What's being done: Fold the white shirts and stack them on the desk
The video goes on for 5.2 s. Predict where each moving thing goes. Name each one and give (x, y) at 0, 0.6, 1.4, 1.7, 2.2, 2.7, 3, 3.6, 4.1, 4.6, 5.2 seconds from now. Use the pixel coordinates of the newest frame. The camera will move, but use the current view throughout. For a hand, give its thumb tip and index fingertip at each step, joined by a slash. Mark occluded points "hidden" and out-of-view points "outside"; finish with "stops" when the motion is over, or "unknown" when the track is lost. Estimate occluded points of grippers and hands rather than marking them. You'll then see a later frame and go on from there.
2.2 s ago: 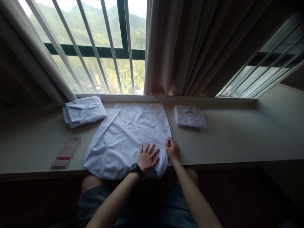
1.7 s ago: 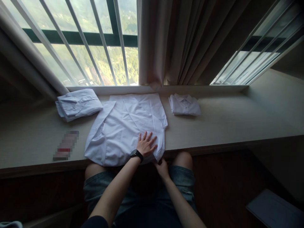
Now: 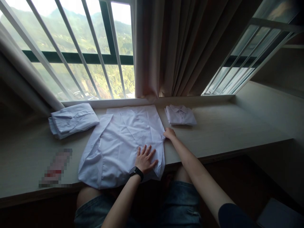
white long-sleeved shirt: (129, 144) (129, 143) (131, 147) (132, 147) (133, 147) (133, 147) (132, 146) (132, 147) (127, 162) (129, 155) (130, 153)
left hand: (158, 161)/(156, 150) (157, 161)/(150, 147) (104, 155)/(97, 149) (83, 159)/(80, 157) (49, 164)/(54, 161) (85, 155)/(85, 148) (92, 148)/(90, 149) (74, 138)/(76, 141) (82, 133)/(85, 138) (108, 172)/(100, 157) (101, 184)/(109, 174)
right hand: (164, 134)/(165, 132) (153, 143)/(151, 136) (148, 148)/(146, 141) stops

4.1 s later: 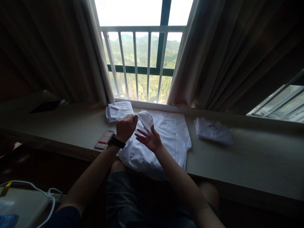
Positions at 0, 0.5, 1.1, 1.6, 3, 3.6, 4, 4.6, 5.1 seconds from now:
white long-sleeved shirt: (158, 147) (160, 143) (161, 142) (156, 141) (154, 140) (157, 142) (158, 141) (159, 145) (165, 144)
left hand: (136, 116)/(134, 121) (138, 153)/(135, 139) (131, 159)/(137, 155) (126, 161)/(128, 153) (140, 170)/(144, 165) (138, 165)/(138, 159) (139, 165)/(139, 157) (141, 156)/(139, 149) (141, 144)/(141, 141)
right hand: (150, 125)/(143, 128) (161, 110)/(162, 110) (185, 88)/(189, 86) (167, 79)/(166, 78) (160, 95)/(163, 93) unknown

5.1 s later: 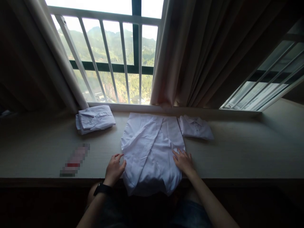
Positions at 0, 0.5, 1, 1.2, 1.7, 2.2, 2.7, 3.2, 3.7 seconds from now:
left hand: (125, 159)/(124, 154) (128, 149)/(127, 143) (128, 149)/(126, 144) stops
right hand: (174, 156)/(172, 150) (152, 117)/(151, 116) (150, 115)/(152, 115) (152, 113)/(153, 113) (172, 138)/(173, 137) (178, 151)/(181, 153) (173, 182)/(178, 182) (172, 191)/(171, 194) (178, 193)/(180, 189)

